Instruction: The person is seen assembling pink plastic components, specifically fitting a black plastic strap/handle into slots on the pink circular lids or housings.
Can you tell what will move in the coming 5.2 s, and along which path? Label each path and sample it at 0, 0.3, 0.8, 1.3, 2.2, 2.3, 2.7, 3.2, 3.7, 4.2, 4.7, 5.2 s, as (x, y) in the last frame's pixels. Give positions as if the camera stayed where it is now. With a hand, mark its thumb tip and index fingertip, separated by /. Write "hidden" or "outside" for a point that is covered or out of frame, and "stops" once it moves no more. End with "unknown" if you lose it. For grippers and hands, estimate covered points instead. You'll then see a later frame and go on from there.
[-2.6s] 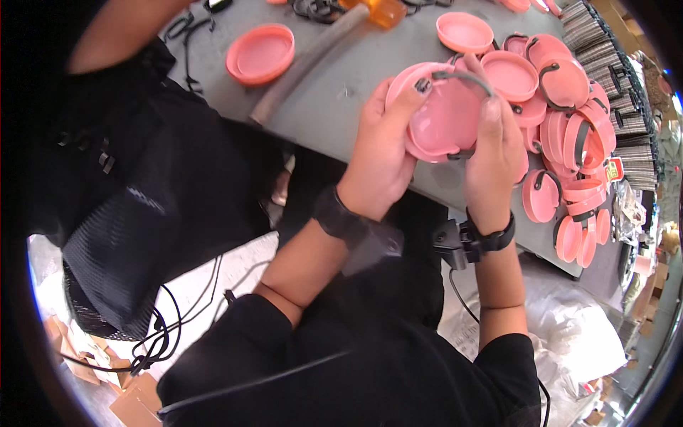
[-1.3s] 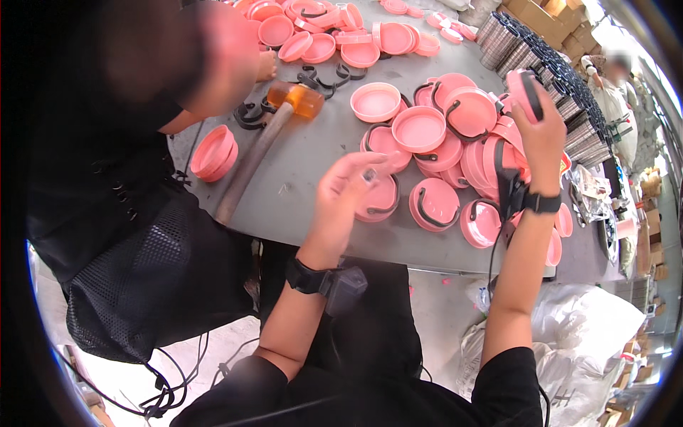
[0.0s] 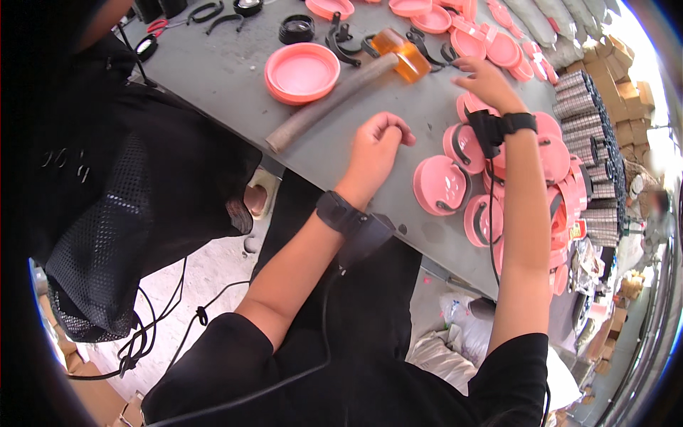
pink round lid: hidden hidden hidden hidden (455, 41) (464, 50) (501, 64) (486, 200) (465, 196) (428, 249) (416, 254) (419, 252)
black curved handle: (425, 49) (434, 78) (431, 71) (471, 99) (519, 221) (522, 225) (550, 222) (493, 233) (480, 234) (473, 295) (458, 267) (469, 256)
left hand: (394, 131)/(405, 131) (394, 137)/(405, 136) (397, 135)/(408, 135) (411, 140)/(417, 140) (451, 68)/(458, 52) (451, 65)/(452, 51) (514, 44)/(508, 42) (469, 178)/(476, 176) (453, 236)/(471, 174) (446, 208)/(451, 199) (446, 214)/(450, 210) (443, 206)/(447, 202)
right hand: (452, 75)/(456, 66) (437, 71)/(437, 69) (429, 87)/(427, 73) (471, 67)/(460, 66) (520, 241)/(519, 244) (514, 246)/(517, 246) (544, 244)/(543, 240) (470, 230)/(494, 212) (457, 221)/(462, 211) (494, 250)/(492, 239) (440, 232)/(464, 225) (443, 237)/(463, 222)

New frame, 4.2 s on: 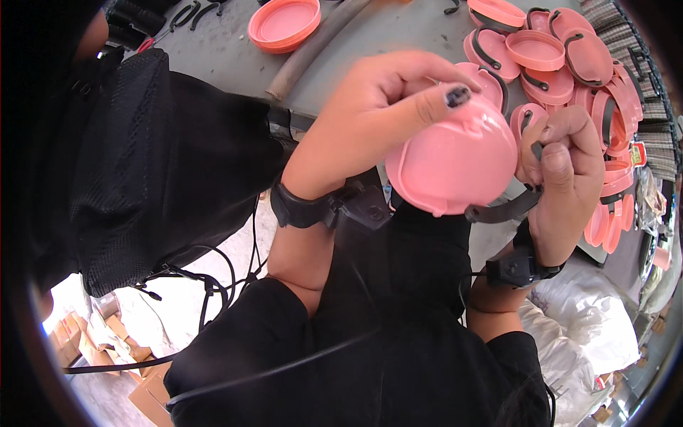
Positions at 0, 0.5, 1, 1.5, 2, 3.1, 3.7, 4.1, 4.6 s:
pink round lid: (452, 155) (442, 167) (451, 167) (467, 145) (451, 124) (458, 120) (485, 91) (546, 109) (563, 115)
black curved handle: (514, 206) (495, 170) (512, 158) (513, 164) (501, 127) (510, 128) (505, 108) (562, 120) (547, 114)
left hand: (456, 94)/(469, 90) (465, 107)/(472, 105) (464, 103)/(472, 100) (475, 110)/(478, 90) (443, 88)/(446, 72) (440, 90)/(444, 64) (498, 108)/(497, 71) (504, 106)/(518, 73) (422, 47)/(430, 47)
right hand: (538, 144)/(535, 134) (468, 135)/(495, 121) (478, 145)/(497, 122) (495, 120)/(519, 116) (482, 152)/(511, 113) (490, 129)/(509, 90) (493, 123)/(503, 70) (532, 118)/(563, 79) (561, 76)/(568, 47)

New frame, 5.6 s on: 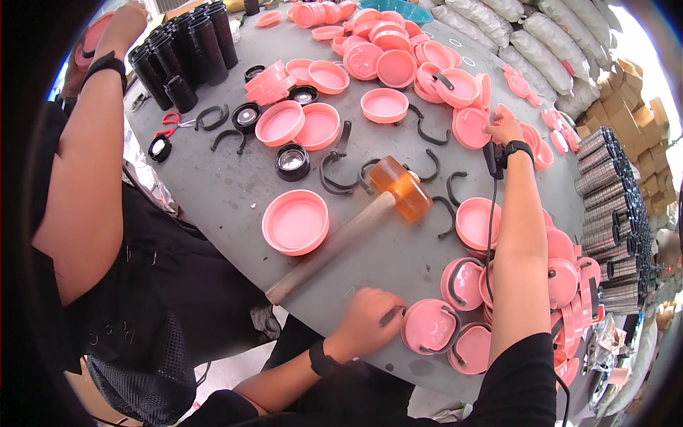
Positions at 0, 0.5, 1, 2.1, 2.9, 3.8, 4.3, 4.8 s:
pink round lid: hidden hidden (481, 169) (385, 277) (394, 295) (397, 306) (403, 331) (408, 343)
black curved handle: (448, 215) (448, 215) (448, 215) (444, 220) (397, 325) (415, 325) (414, 358) (414, 371)
pink round lid: (471, 128) (469, 147) (443, 168) (436, 180) stops
left hand: (400, 314)/(402, 308) (401, 313)/(403, 307) (405, 308)/(406, 302) (377, 277)/(378, 262) (382, 275)/(396, 259) (386, 311)/(396, 274) (408, 329)/(418, 338) (404, 354)/(417, 360)
right hand: (484, 130)/(496, 117) (484, 145)/(480, 127) (484, 171)/(482, 147) (452, 228)/(450, 215) (394, 341)/(403, 331) (401, 339)/(411, 328) (401, 361)/(418, 346) (417, 356)/(419, 362)

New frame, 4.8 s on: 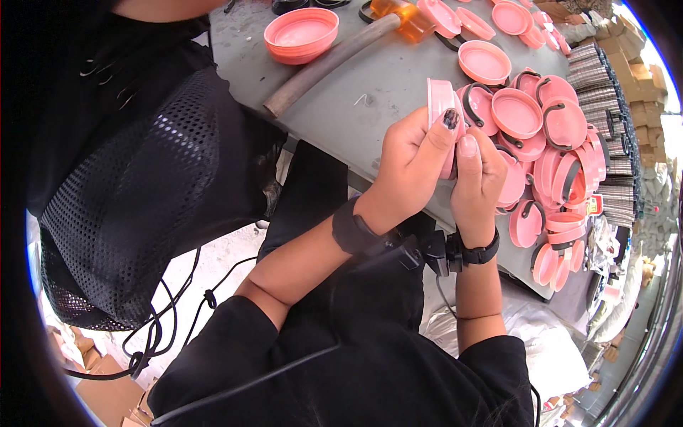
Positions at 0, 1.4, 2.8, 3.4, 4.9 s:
pink round lid: (444, 123) (437, 136) (462, 168) (519, 130) (519, 130)
black curved handle: (459, 155) (449, 185) (483, 146) hidden (548, 141)
left hand: (449, 115)/(460, 137) (408, 104)/(448, 110) (466, 119)/(481, 137) (429, 110)/(434, 102) unknown
right hand: (458, 138)/(455, 161) (479, 140)/(479, 127) (509, 154)/(498, 141) (495, 57)/(501, 43) unknown

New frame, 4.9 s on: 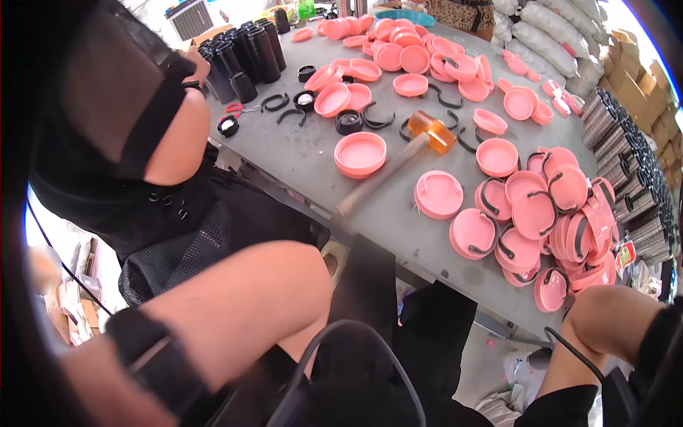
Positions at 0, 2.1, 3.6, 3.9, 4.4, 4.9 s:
pink round lid: (439, 194) (439, 194) (433, 200) (433, 192) (440, 181) (409, 194)
black curved handle: (464, 141) (464, 141) (448, 177) (429, 204) (456, 185) (440, 221)
left hand: (155, 293)/(148, 249) (231, 230)/(252, 225) (427, 223)/(422, 188) (424, 219)/(423, 193) (429, 208)/(413, 174) (373, 188)/(398, 167)
right hand: (603, 159)/(585, 106) (653, 129)/(626, 95) (442, 181)/(448, 177) (425, 212)/(430, 208) (439, 188)/(447, 193) (431, 223)/(447, 196)

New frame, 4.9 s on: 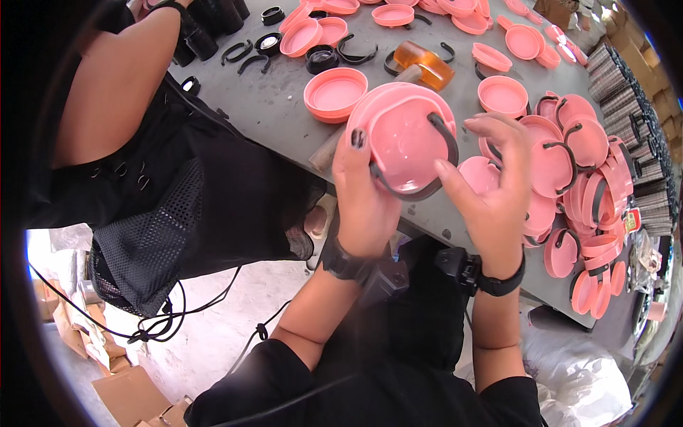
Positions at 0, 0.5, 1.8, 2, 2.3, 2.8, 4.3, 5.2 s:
pink round lid: (402, 137) (386, 153) (441, 198) (444, 179) (457, 145) stops
black curved handle: (444, 171) (421, 201) (429, 196) (438, 162) (478, 142) stops
pink round lid: (491, 57) (491, 57) (491, 57) (491, 57) (491, 57) (492, 60) (438, 69) (492, 145)
black curved handle: (480, 72) (480, 72) (480, 72) (480, 72) (480, 72) (480, 72) (470, 2) (515, 161)
left hand: (352, 130)/(387, 101) (344, 159)/(365, 128) (436, 181)/(433, 188) (427, 150)/(436, 160) (433, 107)/(433, 96) (456, 111)/(453, 112) (426, 80)/(438, 84) (492, 213)/(493, 177)
right hand: (435, 175)/(455, 140) (446, 155)/(453, 147) (484, 167)/(488, 146) (501, 175)/(505, 153) (543, 139)/(542, 121) (496, 72)/(495, 60) outside (523, 151)/(503, 158)

